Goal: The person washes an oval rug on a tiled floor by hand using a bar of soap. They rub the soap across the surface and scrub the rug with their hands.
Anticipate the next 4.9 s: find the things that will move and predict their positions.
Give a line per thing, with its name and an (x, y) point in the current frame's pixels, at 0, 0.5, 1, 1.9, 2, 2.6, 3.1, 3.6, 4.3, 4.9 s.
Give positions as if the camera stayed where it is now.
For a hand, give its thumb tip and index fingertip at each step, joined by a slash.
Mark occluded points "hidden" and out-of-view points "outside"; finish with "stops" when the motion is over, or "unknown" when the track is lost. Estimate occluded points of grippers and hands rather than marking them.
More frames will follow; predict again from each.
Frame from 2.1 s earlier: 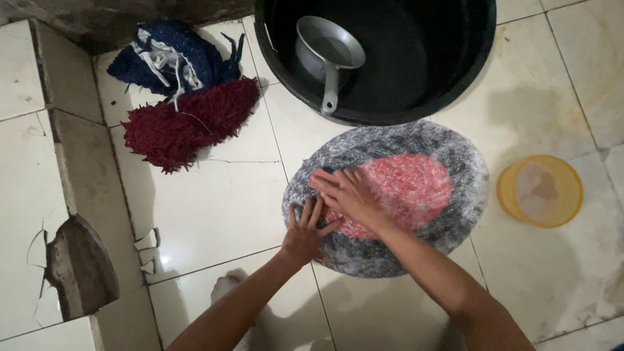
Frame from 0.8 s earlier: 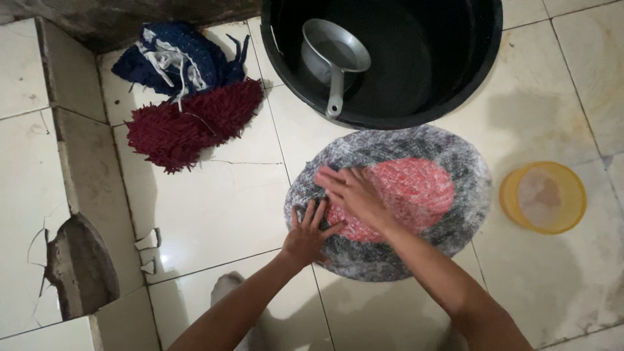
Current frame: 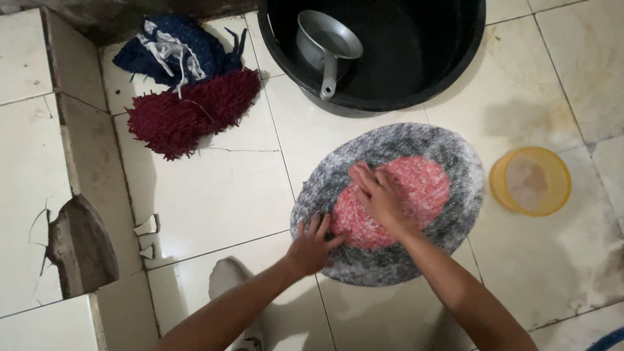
pink soap bar: (362, 175) (336, 174) (333, 182) (370, 135) (371, 132) (369, 133) (337, 170) (338, 175) (347, 172) (354, 163)
left hand: (335, 266)/(345, 234) (325, 254)/(337, 212) (324, 256)/(340, 212) (325, 255)/(342, 209) (323, 254)/(342, 210) (322, 252)/(339, 210) (322, 252)/(342, 208) (319, 254)/(342, 205) (324, 227)/(338, 210) (325, 228)/(348, 202)
right hand: (355, 188)/(356, 163) (339, 192)/(327, 173) (333, 199)/(323, 180) (364, 150)/(362, 129) (363, 144)/(364, 121) (366, 146)/(363, 127) (339, 182)/(328, 168) (337, 192)/(326, 175) (349, 189)/(338, 168) (352, 180)/(348, 165)

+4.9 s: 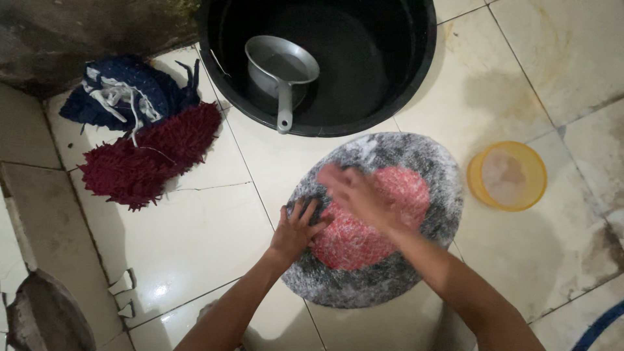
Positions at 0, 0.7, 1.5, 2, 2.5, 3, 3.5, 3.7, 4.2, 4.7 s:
pink soap bar: (331, 177) (312, 186) (320, 181) (320, 188) (362, 144) (364, 146) (342, 171) (376, 140) (350, 168) (400, 134)
right hand: (331, 195)/(325, 179) (313, 204)/(301, 185) (323, 198)/(310, 184) (316, 202)/(305, 184) (351, 152)/(355, 129) (362, 164)/(359, 144) (341, 188)/(328, 170) (376, 150)/(373, 162) (347, 187)/(337, 166) (389, 140)/(393, 118)

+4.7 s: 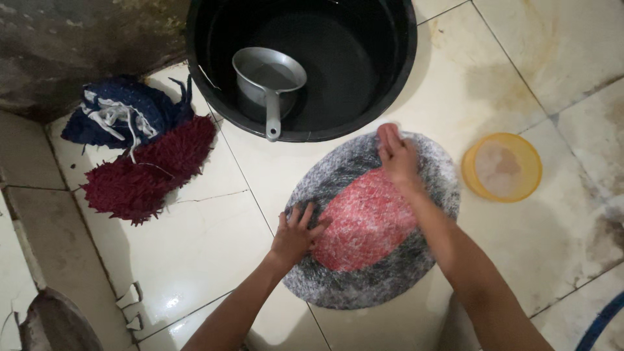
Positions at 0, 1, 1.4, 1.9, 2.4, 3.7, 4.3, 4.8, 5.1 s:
pink soap bar: (389, 137) (366, 164) (428, 141) (359, 188) (408, 144) (416, 186) (405, 157) (413, 176) (405, 197)
oval grey and red rug: (368, 219) (368, 219) (368, 219) (368, 219) (370, 215) (348, 220) (348, 217) (349, 222) (349, 225)
left hand: (316, 249)/(328, 220) (314, 245)/(331, 219) (313, 250)/(328, 221) (313, 250)/(327, 221) (314, 248)/(320, 217) (301, 238)/(301, 193) (322, 244)/(298, 215) (318, 250)/(299, 211) (321, 254)/(302, 214)
right hand: (378, 143)/(381, 122) (365, 183)/(357, 165) (420, 151)/(429, 131) (356, 205)/(350, 187) (399, 161)/(405, 137) (408, 197)/(417, 171) (402, 172)/(408, 144) (408, 190)/(414, 163) (395, 208)/(411, 192)

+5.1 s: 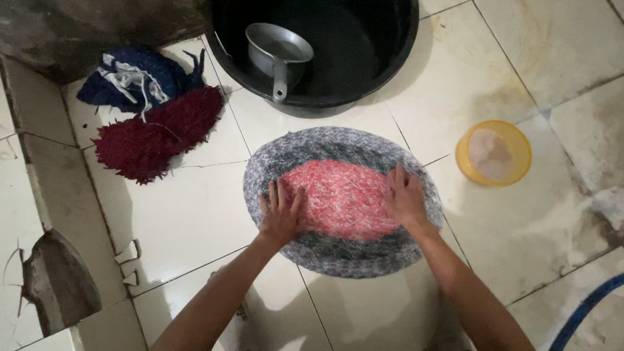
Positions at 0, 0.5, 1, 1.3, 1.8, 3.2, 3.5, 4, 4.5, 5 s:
pink soap bar: (397, 178) (330, 196) (359, 152) (324, 189) (345, 150) (349, 136) (323, 172) (366, 137) (347, 160) (356, 153)
oval grey and red rug: (342, 201) (337, 193) stops
left hand: (313, 227)/(298, 187) (302, 228)/(324, 214) (315, 245)/(324, 216) (314, 246)/(324, 216) (314, 245)/(326, 208) stops
right hand: (387, 188)/(403, 174) (329, 214)/(321, 196) (353, 167)/(350, 148) (327, 209)/(313, 191) (336, 167)/(335, 149) (346, 155)/(340, 135) (321, 186)/(317, 164) (360, 151)/(358, 132) (347, 176)/(335, 157) (347, 172)/(345, 152)

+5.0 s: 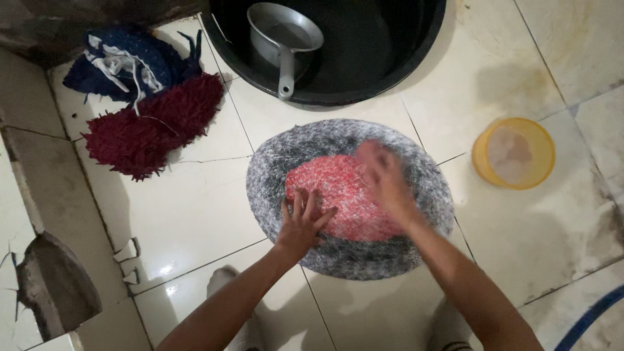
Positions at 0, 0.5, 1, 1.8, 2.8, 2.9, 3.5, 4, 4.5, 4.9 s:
pink soap bar: (370, 154) (386, 142) (325, 192) (312, 184) (303, 153) (312, 160) (266, 150) (318, 193) (291, 184) (312, 211)
left hand: (323, 245)/(335, 208) (320, 247)/(331, 210) (321, 244)/(318, 206) (314, 215)/(316, 186) (300, 177)/(306, 146) (310, 194)/(316, 154) (266, 172)/(269, 143) (316, 213)/(328, 189) (284, 205)/(295, 178) (300, 227)/(324, 208)
right hand: (359, 174)/(358, 153) (381, 151)/(382, 139) (330, 212)/(315, 195) (324, 204)/(319, 179) (355, 181)/(357, 166) (355, 182)/(358, 165) (354, 180)/(356, 165) (343, 196)/(340, 174) (333, 201)/(336, 176) (333, 202)/(334, 175)

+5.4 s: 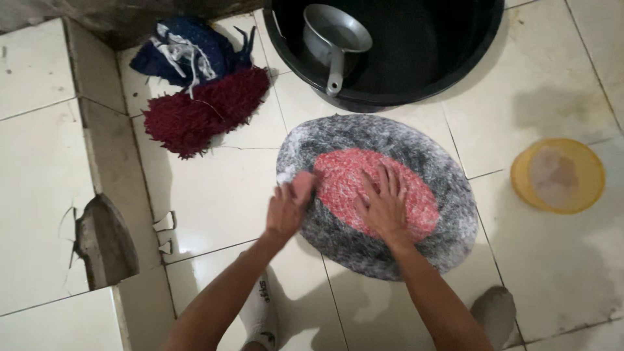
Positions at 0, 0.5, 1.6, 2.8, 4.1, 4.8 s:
pink soap bar: (302, 184) (319, 205) (271, 178) (326, 182) (318, 180) (334, 174)
left hand: (297, 205)/(309, 184) (310, 219)/(331, 203) (268, 197)/(282, 171) (330, 197)/(332, 191) (315, 200)/(323, 191) (329, 194)/(335, 185)
right hand: (356, 197)/(362, 171) (356, 194)/(362, 168) (356, 194)/(361, 169) (356, 195)/(362, 170) (358, 193)/(362, 170) (352, 179)/(358, 158)

